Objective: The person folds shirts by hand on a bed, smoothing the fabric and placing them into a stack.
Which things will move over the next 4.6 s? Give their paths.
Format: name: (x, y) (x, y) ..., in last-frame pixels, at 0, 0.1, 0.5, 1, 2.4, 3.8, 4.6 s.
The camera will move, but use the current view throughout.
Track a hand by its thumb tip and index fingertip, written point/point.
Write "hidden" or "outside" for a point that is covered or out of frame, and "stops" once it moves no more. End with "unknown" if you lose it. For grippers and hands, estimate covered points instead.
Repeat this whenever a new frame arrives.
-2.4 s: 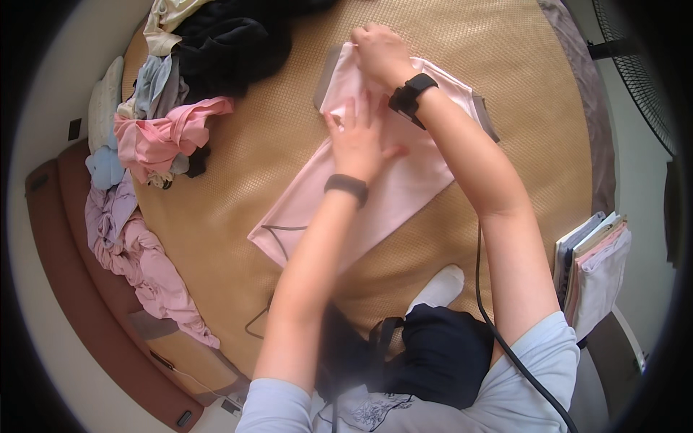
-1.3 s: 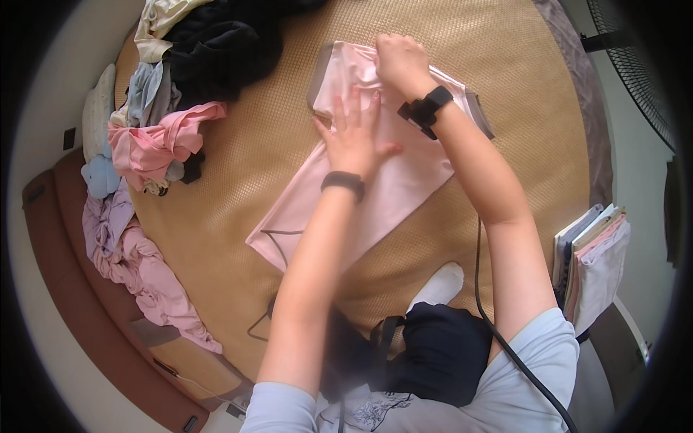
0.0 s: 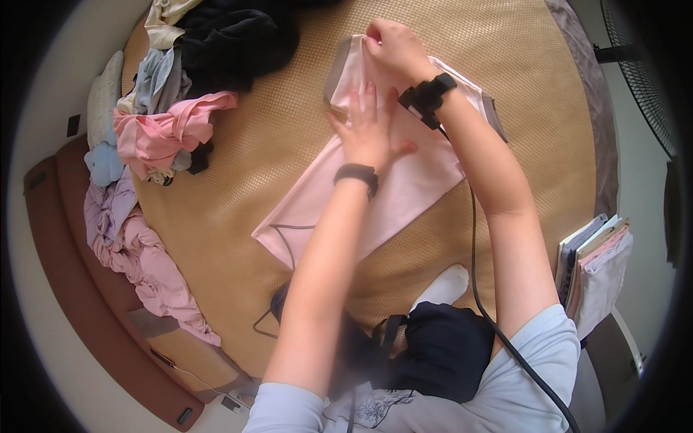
light pink T-shirt with gray trim: (390, 171) (390, 171) (394, 170) (390, 170) (396, 165) (368, 179) (363, 179)
right hand: (371, 38)/(372, 36) (374, 34)/(373, 31) (376, 37)/(374, 33) (375, 53)/(384, 37) (454, 116)/(470, 84) (363, 135)/(366, 100) (343, 79)/(362, 75)

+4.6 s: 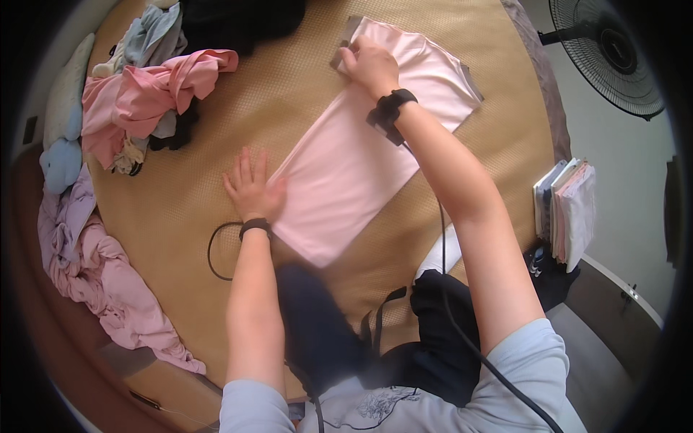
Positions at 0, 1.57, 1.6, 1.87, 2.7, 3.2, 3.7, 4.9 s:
light pink T-shirt with gray trim: (357, 146) (362, 143) (361, 144) (362, 144) (389, 146) (393, 143) (387, 142) (389, 139)
left hand: (281, 179)/(263, 149) (278, 174)/(259, 146) (279, 173)/(260, 145) (322, 163)/(306, 141) (385, 142)/(373, 116) (386, 145)/(376, 119) (384, 134)/(374, 96) (387, 140)/(369, 100)
right hand: (343, 51)/(356, 51) (428, 97)/(427, 103) (430, 95)/(429, 101) (428, 88)/(428, 93) (423, 102)/(421, 108) (430, 117)/(440, 117) unknown

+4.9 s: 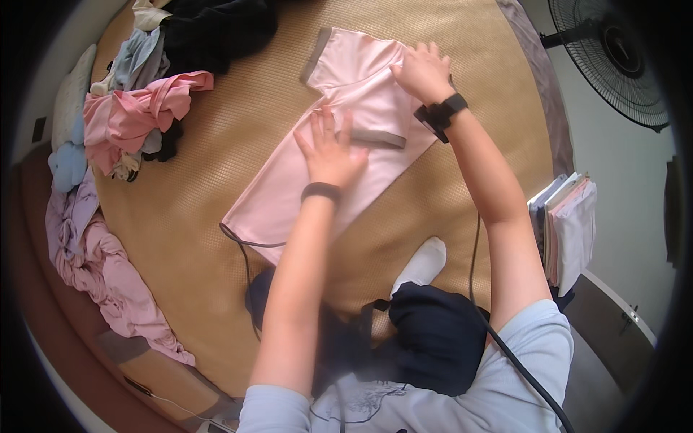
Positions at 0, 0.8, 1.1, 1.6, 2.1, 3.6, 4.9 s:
right hand: (395, 66)/(408, 55) (345, 42)/(345, 34) (339, 42)/(335, 27) (369, 52)/(362, 45) (407, 127)/(401, 123) (398, 148)/(403, 138) (405, 139)/(409, 130)

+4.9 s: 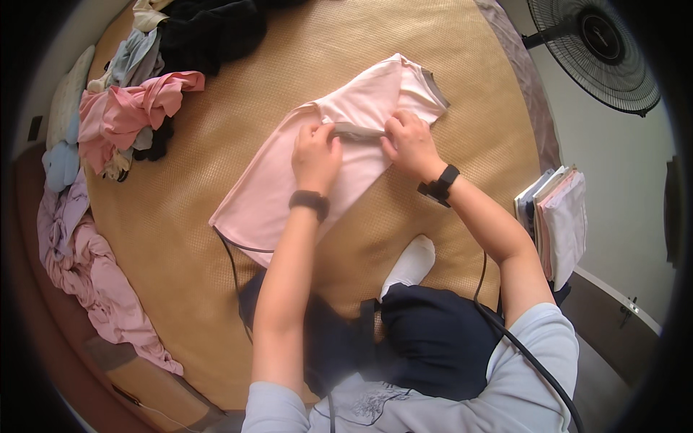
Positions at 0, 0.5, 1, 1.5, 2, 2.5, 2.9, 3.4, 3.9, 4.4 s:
light pink T-shirt with gray trim: (349, 155) (348, 157) (347, 156) (349, 156) (347, 156) (347, 156) (350, 154) (348, 155) (348, 154) (314, 155)
left hand: (336, 138)/(332, 127) (341, 128)/(340, 125) (338, 125)/(336, 122) (337, 128)/(336, 124) (334, 132)/(336, 126) (332, 134)/(335, 128) (334, 138)/(337, 133) (335, 145)/(337, 134) (340, 136)/(309, 105) (376, 168)/(368, 126)
right hand: (386, 138)/(391, 129) (386, 129)/(391, 123) (362, 129)/(364, 122) (373, 124)/(371, 116) (375, 145)/(359, 135) (379, 153)/(374, 138) (396, 161)/(389, 145) (378, 80)/(391, 53) (382, 77)/(391, 54) (422, 87)/(428, 73)

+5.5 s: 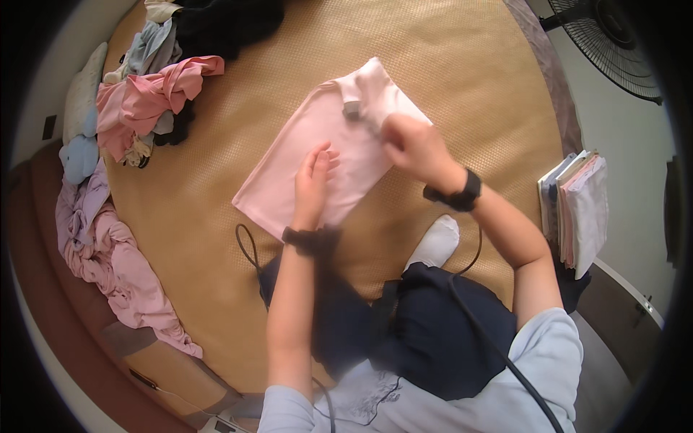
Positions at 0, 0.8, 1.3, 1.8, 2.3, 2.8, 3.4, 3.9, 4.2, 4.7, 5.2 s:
light pink T-shirt with gray trim: (341, 141) (332, 137) (331, 137) (304, 154) (305, 156) (309, 146) (305, 147) (308, 148) (304, 147) stops
left hand: (329, 152)/(331, 143) (333, 148)/(325, 134) (335, 147)/(325, 134) (371, 162)/(340, 118) unknown
right hand: (392, 139)/(391, 133) (358, 163)/(356, 150) (349, 109)/(350, 80) (354, 111)/(351, 81) (400, 132)/(392, 106) (426, 136)/(428, 125) (432, 132)/(434, 129) (375, 118)/(370, 90) (359, 120)/(353, 84) (343, 121)/(345, 80) (375, 131)/(386, 96)

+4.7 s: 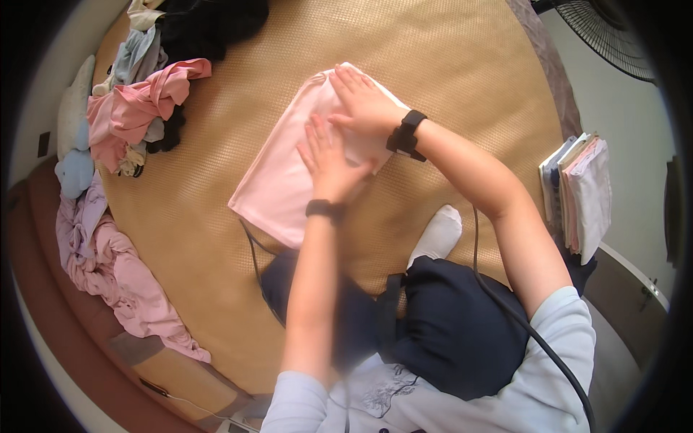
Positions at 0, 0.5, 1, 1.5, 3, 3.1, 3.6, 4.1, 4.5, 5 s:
light pink T-shirt with gray trim: (297, 146) (298, 149) (316, 155) (322, 153) (352, 117) stops
left hand: (373, 164)/(333, 116) (371, 161)/(333, 114) (236, 199)/(220, 200) (240, 194)/(233, 196) (330, 65)/(322, 60) (338, 73)/(326, 60) (374, 116)/(367, 81) (375, 163)/(345, 130) (366, 186)/(352, 181) (367, 195)/(360, 199)
right hand: (337, 114)/(336, 73) (370, 123)/(379, 87) (331, 248)/(324, 241) (320, 248)/(317, 243) (423, 119)/(414, 126) (419, 116)/(416, 128) (419, 114)/(421, 125) (379, 98)/(390, 89) (378, 98)/(388, 93) (377, 96)/(385, 85)

